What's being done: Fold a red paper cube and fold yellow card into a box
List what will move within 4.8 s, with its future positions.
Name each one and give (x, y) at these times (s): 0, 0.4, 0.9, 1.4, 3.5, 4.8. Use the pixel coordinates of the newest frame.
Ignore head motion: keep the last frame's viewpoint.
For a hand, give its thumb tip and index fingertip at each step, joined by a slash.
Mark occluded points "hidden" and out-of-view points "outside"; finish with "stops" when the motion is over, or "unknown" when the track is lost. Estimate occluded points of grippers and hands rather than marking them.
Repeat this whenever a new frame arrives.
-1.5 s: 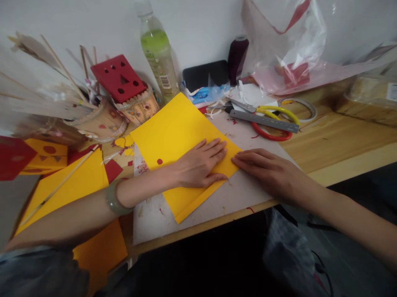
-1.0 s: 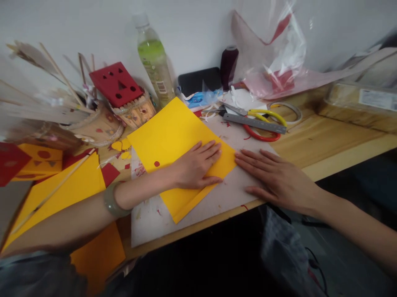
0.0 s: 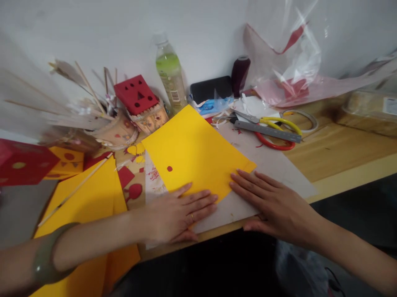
yellow card sheet: (194, 158) (220, 164) (244, 193) (234, 195) (235, 179) (235, 179)
bunch of red card scraps: hidden (182, 127) (182, 127) (182, 127) (186, 104) (213, 109)
left hand: (201, 242)/(217, 209) (177, 175)/(176, 155) (185, 172)/(189, 156) (191, 204)/(201, 190) (178, 140)/(177, 138) (206, 103)/(215, 110)
right hand: (241, 226)/(229, 184) (264, 224)/(252, 193) unknown

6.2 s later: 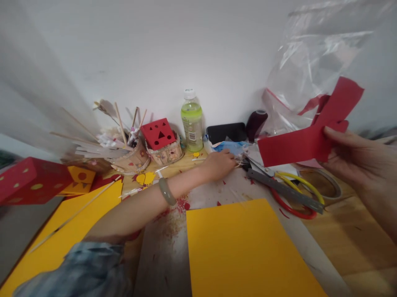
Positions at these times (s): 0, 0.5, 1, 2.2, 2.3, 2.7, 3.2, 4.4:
bunch of red card scraps: hidden hidden (278, 174) hidden hidden outside hidden (357, 76)
clear plastic bag: (313, 78) (313, 78) (313, 78) (313, 78) (313, 78) (313, 78) (335, 78) (372, 61)
bunch of white paper strips: (241, 160) (243, 201) (248, 157) (241, 157) stops
left hand: (234, 165)/(233, 169) (238, 199)/(238, 200) (247, 158)/(252, 160) (220, 149)/(224, 141) (218, 150)/(220, 141) (196, 174)/(192, 161) (292, 63)/(300, 49) (321, 50)/(342, 52)

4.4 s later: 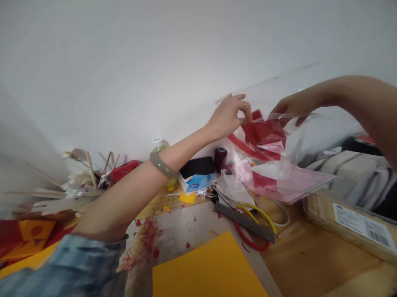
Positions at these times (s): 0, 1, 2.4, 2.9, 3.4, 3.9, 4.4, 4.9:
bunch of red card scraps: (264, 136) (241, 160) stops
clear plastic bag: (264, 132) (262, 123) (249, 136) stops
bunch of white paper strips: (205, 193) (205, 193) (212, 187) (214, 180) (213, 179) (219, 170) (218, 163) (217, 171)
left hand: (239, 120)/(249, 123) (240, 143)/(220, 123) unknown
right hand: (269, 95)/(266, 103) (294, 92)/(303, 90) (219, 191)/(225, 190) (222, 182)/(225, 177) (219, 180)/(221, 175) (219, 168)/(221, 168) (219, 167)/(217, 168) (220, 161)/(215, 161)

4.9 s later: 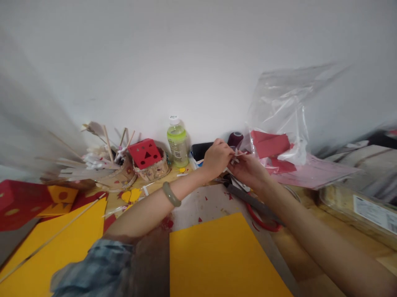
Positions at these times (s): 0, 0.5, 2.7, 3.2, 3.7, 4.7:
red and yellow handled scissors: (257, 206) (257, 206) (260, 197) hidden hidden (93, 123)
metal ruler: (253, 203) (253, 203) (258, 207) (238, 213) (235, 210) (235, 210)
bunch of white paper strips: (236, 154) (268, 145) hidden hidden hidden hidden
left hand: (234, 154)/(235, 158) (267, 144)/(274, 142) (243, 214)/(252, 210) (215, 213)/(224, 209) (133, 167)/(133, 165) (104, 163)/(117, 158)
right hand: (238, 145)/(231, 145) (264, 127)/(255, 128) (257, 199)/(263, 205) unknown

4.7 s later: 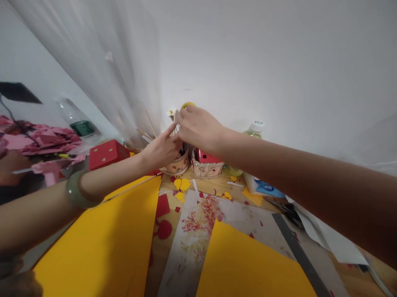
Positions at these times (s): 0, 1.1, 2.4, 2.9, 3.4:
red and yellow handled scissors: (186, 114) (187, 138) stops
white tissue: (329, 235) (329, 235) (329, 235) outside outside
left hand: (173, 150)/(183, 148) (198, 167)/(200, 165) (230, 139)/(237, 140) (266, 201)/(262, 204) unknown
right hand: (187, 131)/(188, 136) (257, 128)/(248, 128) unknown

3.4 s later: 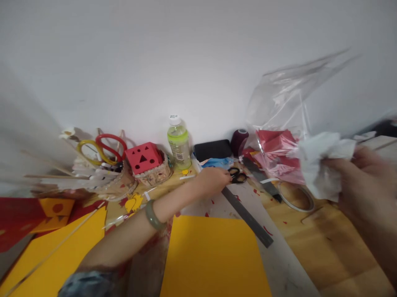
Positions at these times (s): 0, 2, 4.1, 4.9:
bunch of red card scraps: (276, 143) (266, 96) (201, 166) (207, 158)
clear plastic bag: (282, 120) (285, 49) (212, 125) (211, 131)
white tissue: (323, 161) (359, 213) (305, 193) hidden
right hand: (322, 158)/(325, 153) (332, 203)/(335, 188) (289, 179)/(275, 163) outside

